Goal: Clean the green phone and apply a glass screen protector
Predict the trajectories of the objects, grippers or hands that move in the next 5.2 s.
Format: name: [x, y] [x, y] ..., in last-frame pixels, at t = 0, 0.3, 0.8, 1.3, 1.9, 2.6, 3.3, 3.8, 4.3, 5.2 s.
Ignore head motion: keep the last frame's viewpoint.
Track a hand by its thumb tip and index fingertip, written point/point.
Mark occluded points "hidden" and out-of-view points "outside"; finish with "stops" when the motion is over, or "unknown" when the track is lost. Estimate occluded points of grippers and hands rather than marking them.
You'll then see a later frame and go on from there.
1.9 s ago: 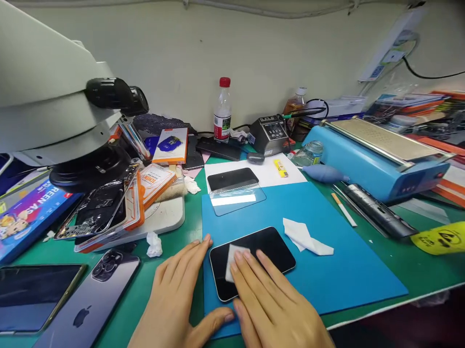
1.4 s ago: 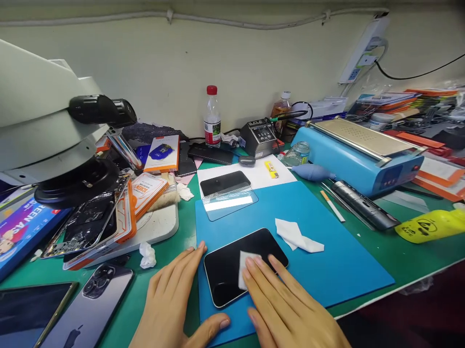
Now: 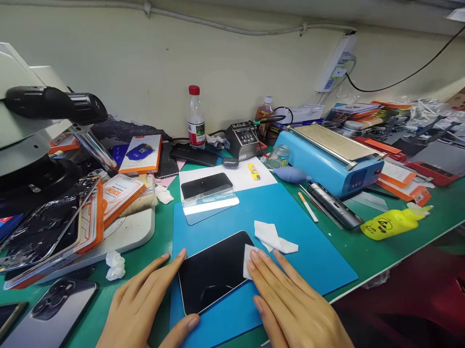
light green iPhone: [219, 271] [215, 270] [222, 264] [221, 268] [218, 270] [223, 269] [229, 257] [229, 266] [218, 250] [210, 252]
small square white wipe: [251, 260] [239, 238] [189, 293] [211, 289] [254, 261] [239, 302] [299, 246] [292, 248] [267, 236] [240, 227]
left hand: [179, 294]/[182, 253] [181, 295]/[183, 253] [177, 305]/[183, 256] [193, 312]/[181, 255] [192, 309]/[181, 252] [218, 307]/[206, 249] [224, 268]/[218, 255] [216, 270]/[219, 241] [178, 269]/[191, 239] [171, 282]/[180, 250]
right hand: [261, 288]/[245, 259] [247, 265]/[234, 240] [190, 333]/[188, 296] [223, 321]/[211, 295] [247, 290]/[246, 270] [261, 307]/[249, 311] [311, 250]/[299, 242] [300, 259]/[293, 246] [280, 246]/[269, 237] [253, 259]/[229, 237]

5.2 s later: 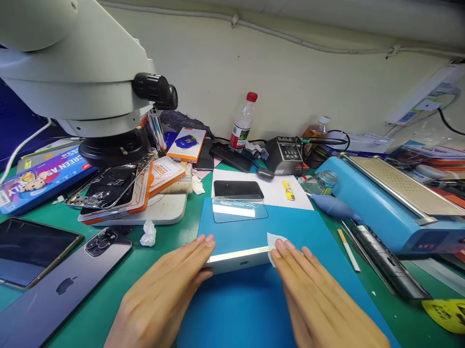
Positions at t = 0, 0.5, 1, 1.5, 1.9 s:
small square white wipe: [276, 246] [212, 258] [197, 264] [214, 264] [325, 293]
left hand: [196, 273]/[213, 246] [194, 268]/[207, 232] [192, 274]/[202, 232] [195, 276]/[200, 237] [198, 275]/[204, 237]
right hand: [285, 287]/[263, 253] [240, 300]/[216, 271] [225, 297]/[203, 278] [238, 299]/[214, 269] [338, 288]/[326, 268]

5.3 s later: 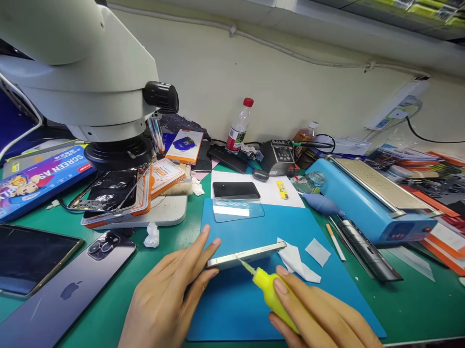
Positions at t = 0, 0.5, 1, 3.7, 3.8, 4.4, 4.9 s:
light green iPhone: [246, 256] [246, 255] [244, 258] [235, 253] [238, 253] [239, 257] [237, 258]
larger crumpled white cloth: [296, 261] [296, 261] [296, 261] hidden [263, 243] [246, 250] [243, 251]
yellow squeeze bottle: hidden hidden [446, 322] hidden hidden [452, 299] [452, 299]
left hand: [208, 268]/[210, 229] [209, 268]/[213, 230] [207, 274]/[213, 242] [209, 262]/[207, 222] [209, 262]/[208, 221] [205, 266]/[213, 234] [202, 271]/[216, 245]

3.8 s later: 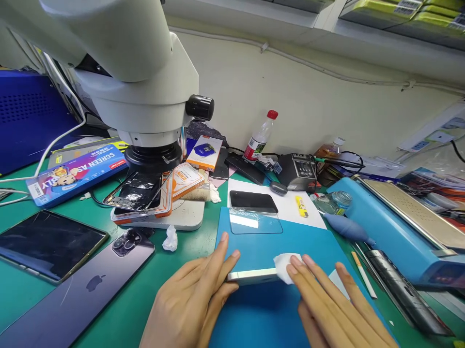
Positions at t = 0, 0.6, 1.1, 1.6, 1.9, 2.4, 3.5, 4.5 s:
light green iPhone: [265, 276] [261, 278] [256, 279] [267, 281] [287, 281] [282, 287] [272, 283] [249, 299]
larger crumpled white cloth: [286, 267] [265, 270] [263, 272] [301, 272] [306, 281] [314, 285] [315, 277] [321, 306]
left hand: [232, 279]/[234, 237] [223, 282]/[235, 250] [218, 286]/[236, 261] [228, 285]/[242, 265] [270, 283]/[277, 266] [266, 289]/[270, 285] [264, 287]/[245, 287] [238, 257]/[264, 259]
right hand: [273, 309]/[267, 275] [289, 305]/[273, 276] [299, 305]/[286, 274] [331, 291]/[315, 265] [328, 293]/[319, 267] [342, 316]/[349, 294] [345, 315]/[345, 288] [350, 310]/[337, 295]

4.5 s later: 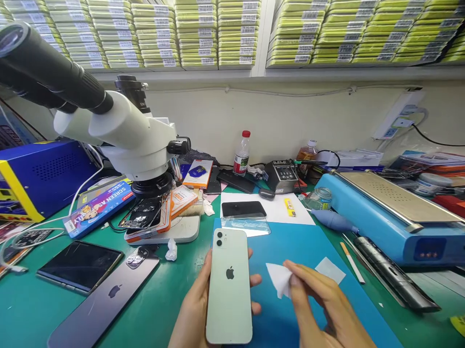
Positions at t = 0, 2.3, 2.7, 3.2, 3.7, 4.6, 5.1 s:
light green iPhone: [230, 285] [225, 292] [224, 293] [229, 273] [232, 263] [233, 269] [237, 266]
larger crumpled white cloth: [280, 278] [227, 277] [228, 259] [298, 306] [269, 299] [243, 293] [264, 286]
left hand: [219, 252]/[244, 253] [214, 260]/[239, 259] [217, 262]/[236, 254] [206, 244]/[222, 240] [204, 243]/[220, 240] [211, 250]/[225, 244] [215, 248]/[222, 245]
right hand: [292, 274]/[285, 264] [217, 319]/[226, 278] [221, 301]/[223, 265] [309, 318]/[310, 295] [277, 314]/[276, 278] [269, 325]/[248, 283] [277, 320]/[268, 281]

